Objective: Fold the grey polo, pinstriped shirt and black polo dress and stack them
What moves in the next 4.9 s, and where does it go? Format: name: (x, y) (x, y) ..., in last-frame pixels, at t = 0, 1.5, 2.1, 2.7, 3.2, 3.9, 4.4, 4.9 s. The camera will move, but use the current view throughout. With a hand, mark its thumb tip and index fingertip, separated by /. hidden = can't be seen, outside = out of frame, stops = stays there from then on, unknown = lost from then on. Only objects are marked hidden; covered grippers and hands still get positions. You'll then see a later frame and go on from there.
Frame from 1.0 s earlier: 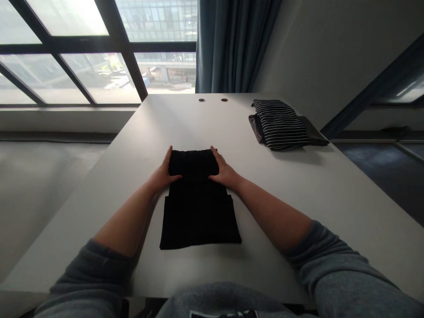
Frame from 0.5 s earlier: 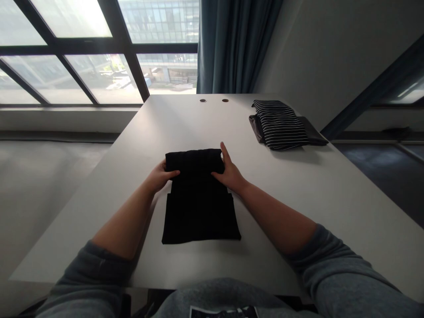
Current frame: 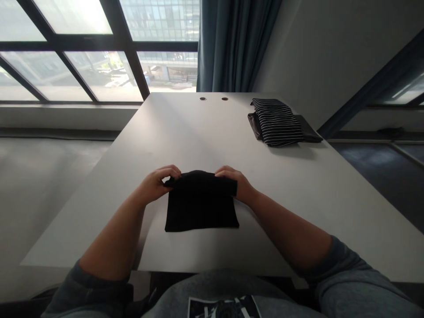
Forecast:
black polo dress: (201, 201) (211, 221) (209, 221) (210, 242) (218, 245) (219, 242) (238, 185) (287, 92)
left hand: (176, 184)/(177, 184) (204, 211)/(205, 192) (184, 203)/(164, 185) (183, 209)/(175, 191) (182, 208)/(177, 197) (180, 204)/(174, 197) (179, 203)/(175, 198) (184, 207)/(184, 208)
right hand: (218, 185)/(214, 180) (213, 215)/(214, 193) (216, 205)/(224, 185) (220, 207)/(222, 173) (224, 214)/(224, 192) (228, 213)/(223, 185) (244, 166)/(232, 156) (290, 101)/(305, 86)

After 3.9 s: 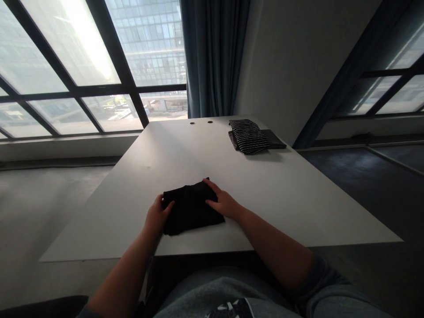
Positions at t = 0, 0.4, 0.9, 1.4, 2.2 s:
black polo dress: (192, 208) (206, 173) (247, 114) (248, 130) (250, 131)
left hand: (172, 201)/(167, 197) (171, 200)/(168, 198) (175, 203)/(175, 205) (177, 205)/(177, 206) (194, 201)/(194, 188)
right hand: (207, 202)/(202, 181) (218, 166)/(208, 160) (251, 120)/(259, 110) (250, 144)/(254, 136) (216, 200)/(211, 186)

